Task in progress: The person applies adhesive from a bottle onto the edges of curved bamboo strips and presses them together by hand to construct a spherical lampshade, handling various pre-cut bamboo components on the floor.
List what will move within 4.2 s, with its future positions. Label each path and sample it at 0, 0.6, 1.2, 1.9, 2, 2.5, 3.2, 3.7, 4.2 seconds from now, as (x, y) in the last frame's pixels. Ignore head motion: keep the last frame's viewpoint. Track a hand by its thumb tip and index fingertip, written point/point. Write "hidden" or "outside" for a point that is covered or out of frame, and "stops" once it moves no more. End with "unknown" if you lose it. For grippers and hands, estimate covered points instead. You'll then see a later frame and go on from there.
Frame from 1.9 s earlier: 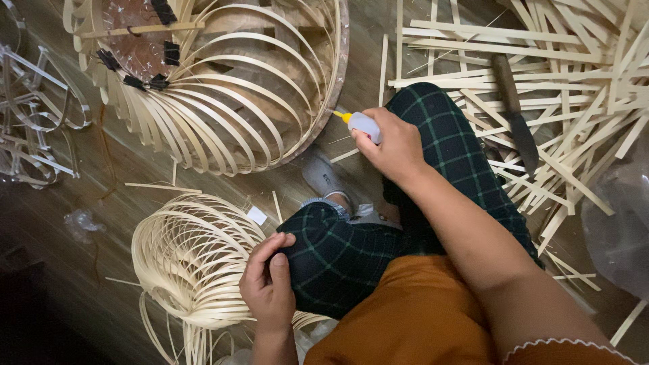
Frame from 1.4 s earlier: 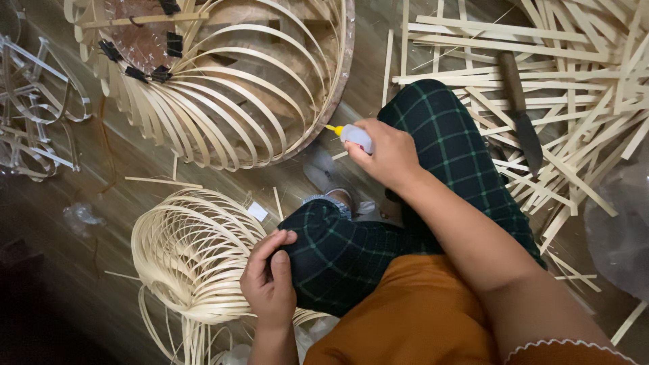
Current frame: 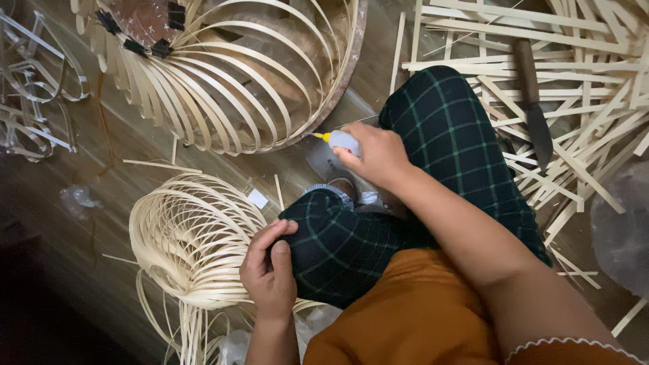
small glue bottle with yellow nozzle: (341, 142) (321, 144) (366, 94) (346, 85) (346, 85) (345, 88) (352, 90) (371, 137) (369, 138)
left hand: (281, 241)/(283, 225) (281, 242)/(283, 227) (281, 243)/(283, 228) (281, 244)/(282, 228) (280, 243)/(281, 227) (286, 237)/(286, 215) (323, 133)/(328, 92) (316, 134)/(335, 97) (316, 134)/(336, 98)
right hand: (336, 152)/(342, 133) (316, 152)/(324, 132) (344, 110)/(361, 95) (330, 95)/(348, 85) (330, 96)/(348, 86) (327, 97)/(348, 87) (334, 104)/(353, 93) (360, 155)/(371, 128) (358, 152)/(367, 132)

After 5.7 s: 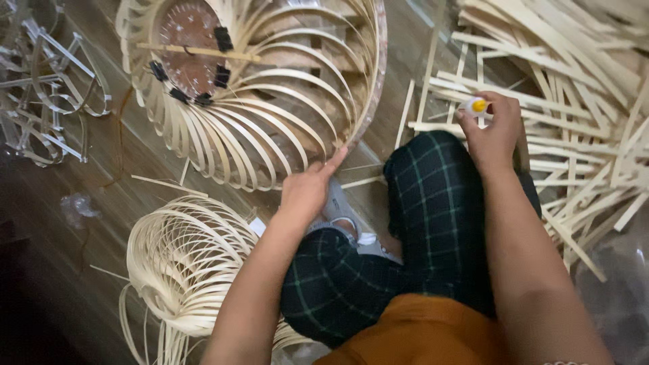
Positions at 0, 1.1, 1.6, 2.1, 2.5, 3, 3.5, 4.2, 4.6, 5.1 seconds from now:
small glue bottle with yellow nozzle: (476, 107) (488, 74) (483, 70) stops
bamboo lampshade on round mold with black clips: (251, 73) (251, 73) (251, 73) (251, 73) (251, 73) (251, 73) (251, 73) (265, 41) (291, 54) (241, 66)
left hand: (321, 177)/(345, 147) (342, 183)/(344, 141) (336, 184)/(335, 143) (304, 188)/(298, 156) (290, 183)/(284, 155) (288, 186)/(282, 159) (283, 182)/(277, 156) (253, 182)/(249, 177) (246, 172)/(252, 165) (308, 202)/(310, 190)
right hand: (460, 115)/(480, 98) (479, 89)/(503, 65) (402, 104)/(406, 86) (271, 50)/(261, 42) (274, 64)/(260, 61) (303, 65)/(293, 53) (334, 73)/(321, 52) (362, 160)/(369, 120) (366, 163)/(383, 118) (348, 89)/(361, 48)

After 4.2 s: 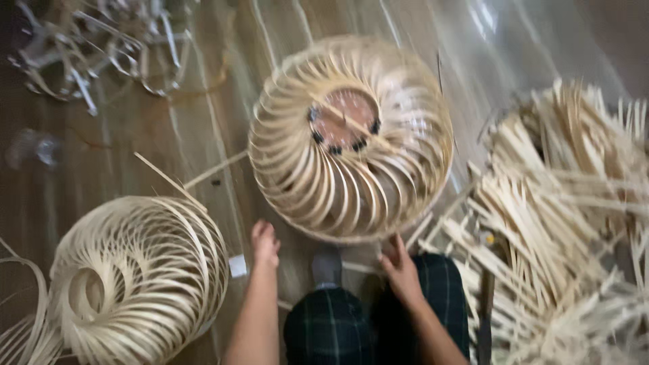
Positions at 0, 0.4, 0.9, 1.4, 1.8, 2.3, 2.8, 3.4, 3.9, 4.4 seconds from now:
bamboo lampshade on round mold with black clips: (351, 140) (357, 157) (324, 141) (329, 139) (328, 144) (335, 145) (336, 132) (340, 140) stops
left hand: (271, 223)/(265, 217) (275, 212)/(280, 209) (311, 267)/(313, 258) (367, 266)/(380, 233) (358, 263)/(376, 235) (348, 267)/(362, 239) (335, 260)/(357, 239) (338, 257)/(363, 235) (336, 260)/(354, 236) (336, 260)/(351, 237)
right hand: (381, 258)/(398, 233) (377, 262)/(404, 238) (401, 206)/(418, 188) (387, 235)/(392, 232) (388, 227)/(391, 231) (377, 233)/(383, 235) (376, 234)/(378, 232) (376, 231)/(377, 229) (368, 232)/(370, 236) (369, 234)/(368, 237)

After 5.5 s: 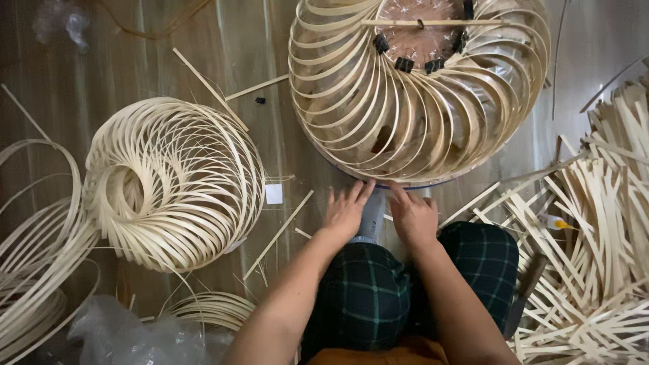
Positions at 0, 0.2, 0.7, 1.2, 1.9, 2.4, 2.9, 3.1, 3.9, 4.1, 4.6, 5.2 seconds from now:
bamboo lampshade on round mold with black clips: (418, 69) (421, 70) (423, 72) (415, 79) (403, 104) (409, 98) (412, 85) (409, 80) (409, 72) (409, 90) (404, 95) (404, 99)
left hand: (356, 207)/(372, 180) (354, 202)/(360, 174) (356, 204)/(365, 175) (355, 207)/(368, 179) (360, 205)/(373, 180) (363, 206)/(377, 182) (358, 199)/(368, 173) (350, 200)/(353, 170) (348, 198)/(351, 175) stops
right hand: (390, 200)/(392, 182) (381, 204)/(382, 180) (383, 204)/(383, 179) (405, 191)/(411, 180) (397, 186)/(400, 186) (397, 190)/(405, 182) (380, 200)/(382, 177) (369, 198)/(367, 176) (375, 203)/(373, 187) (373, 212)/(358, 186) stops

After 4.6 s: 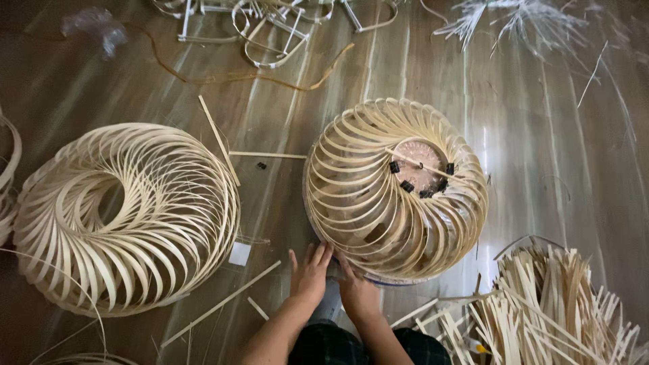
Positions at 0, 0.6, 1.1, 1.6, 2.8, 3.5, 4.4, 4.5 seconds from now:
bamboo lampshade on round mold with black clips: (396, 191) (393, 193) (393, 168) (398, 178) (401, 172) (407, 197) (409, 191) (409, 191)
left hand: (322, 269)/(329, 242) (321, 270)/(330, 241) (314, 248)/(320, 224) (314, 249)/(321, 225) (314, 245)/(325, 224) (326, 252)/(323, 223) (336, 286)/(333, 280) (333, 280)/(330, 270)
right hand: (342, 278)/(341, 247) (344, 282)/(341, 247) (338, 258)/(336, 231) (331, 266)/(329, 239) (342, 264)/(343, 235) (383, 326)/(393, 304) (409, 319)/(414, 311) (416, 320)/(420, 313)

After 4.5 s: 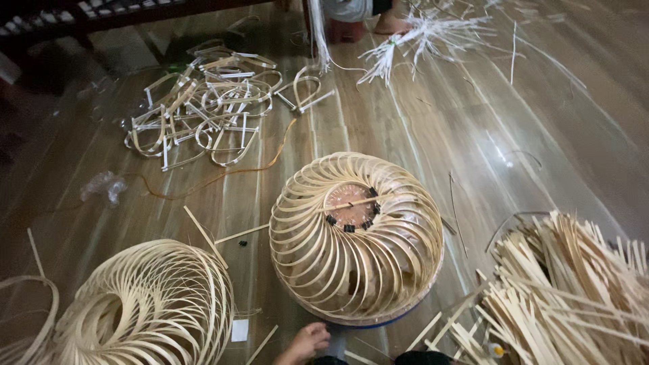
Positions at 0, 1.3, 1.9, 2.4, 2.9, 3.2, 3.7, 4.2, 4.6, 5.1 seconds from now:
small glue bottle with yellow nozzle: (495, 350) (503, 341) (464, 324) (458, 322) (455, 320) (453, 319) (462, 314) (460, 315) (447, 327) (441, 328)
left hand: (332, 326)/(332, 318) (271, 361)/(284, 349) (305, 353)/(316, 342) (328, 349)/(336, 338) (333, 349)/(339, 339) (331, 350)/(339, 340) (331, 349)/(337, 339) (335, 348)/(340, 339) (337, 349)/(344, 340) (340, 349)/(347, 341)
right hand: (429, 337)/(435, 328) (483, 337)/(498, 340) (439, 326)/(455, 314) (435, 323)/(445, 315) (432, 318)/(442, 313) (430, 319)/(439, 313) (438, 311)/(445, 308) (437, 311)/(445, 308) (426, 326)/(433, 321) (420, 326)/(429, 321)

